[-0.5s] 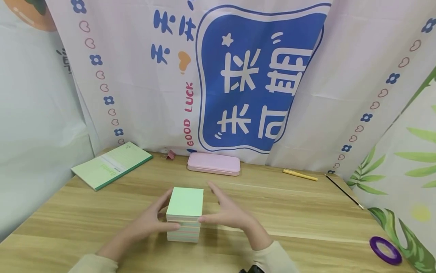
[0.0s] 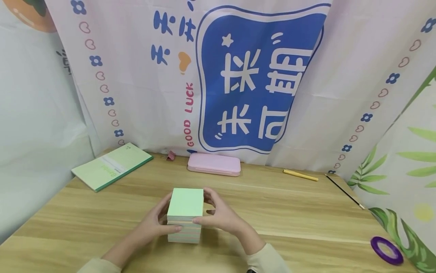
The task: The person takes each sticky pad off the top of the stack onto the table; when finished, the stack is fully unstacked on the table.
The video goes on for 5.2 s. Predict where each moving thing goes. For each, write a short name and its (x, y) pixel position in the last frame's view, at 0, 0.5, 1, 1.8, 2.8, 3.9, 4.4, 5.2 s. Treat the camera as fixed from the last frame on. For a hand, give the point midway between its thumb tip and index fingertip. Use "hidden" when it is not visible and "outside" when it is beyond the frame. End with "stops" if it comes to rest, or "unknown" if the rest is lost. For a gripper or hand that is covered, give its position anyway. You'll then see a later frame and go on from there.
green sticky pad: (186, 203) (207, 203) (215, 181) (192, 182) stops
blue sticky pad: hidden (184, 204) (184, 204) (184, 204) (188, 203) (210, 199) (222, 185) (220, 183)
right hand: (191, 202) (214, 202) (220, 181) (197, 181) (194, 196) (215, 196) (227, 185) (226, 182)

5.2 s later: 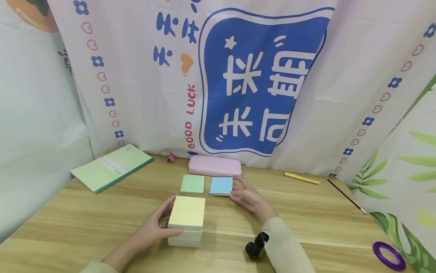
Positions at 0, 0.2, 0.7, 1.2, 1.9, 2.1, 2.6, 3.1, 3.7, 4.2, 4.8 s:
yellow sticky pad: (187, 212) (187, 212) (187, 212) (193, 211) (244, 192) (251, 188) stops
blue sticky pad: hidden hidden hidden (183, 214) (183, 214) (183, 214) (183, 214) (183, 214) (183, 214) (186, 214) (220, 211)
right hand: (227, 184) (232, 185) (201, 203) (197, 209) (248, 192) (255, 188) (254, 186) (246, 184) (200, 206) (191, 212) (226, 207)

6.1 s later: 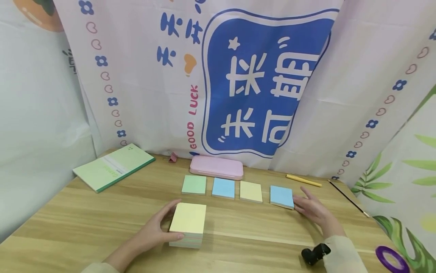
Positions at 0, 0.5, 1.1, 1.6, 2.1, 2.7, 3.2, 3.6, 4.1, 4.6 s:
yellow sticky pad: (188, 218) (188, 218) (188, 218) (194, 217) (231, 206) (310, 194) (315, 201) stops
right hand: (291, 192) (260, 193) (196, 212) (198, 214) (235, 205) (308, 197) (313, 206) unknown

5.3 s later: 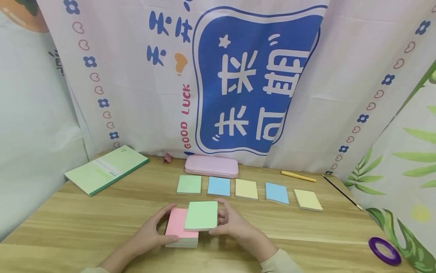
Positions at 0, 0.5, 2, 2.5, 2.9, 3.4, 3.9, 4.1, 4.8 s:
green sticky pad: (202, 215) (278, 185) hidden (338, 206) stops
pink sticky pad: (178, 224) (178, 224) (178, 224) (178, 224) (178, 224) (182, 224) (200, 219) (223, 213) (311, 215)
right hand: (207, 213) (280, 190) unknown

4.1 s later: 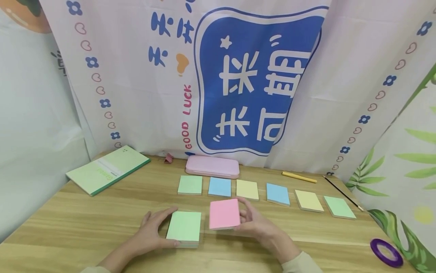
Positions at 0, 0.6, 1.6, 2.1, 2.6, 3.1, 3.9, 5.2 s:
pink sticky pad: (224, 214) (312, 215) (334, 231) (330, 232) stops
green sticky pad: (184, 226) (184, 226) (184, 226) (184, 226) (184, 226) (184, 226) (191, 224) (296, 222)
right hand: (230, 212) (318, 215) (344, 228) (322, 207) (242, 198) (196, 217) (196, 223) (303, 221)

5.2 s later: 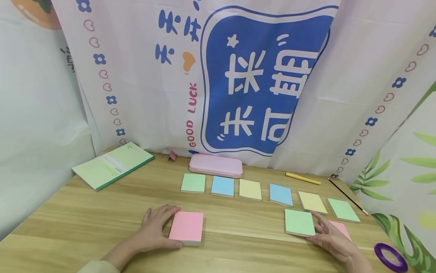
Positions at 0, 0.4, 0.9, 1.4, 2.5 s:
pink sticky pad: (187, 227) (187, 227) (187, 227) (187, 227) (199, 225)
right hand: (306, 223) (312, 219) (298, 200) (219, 196) (203, 222)

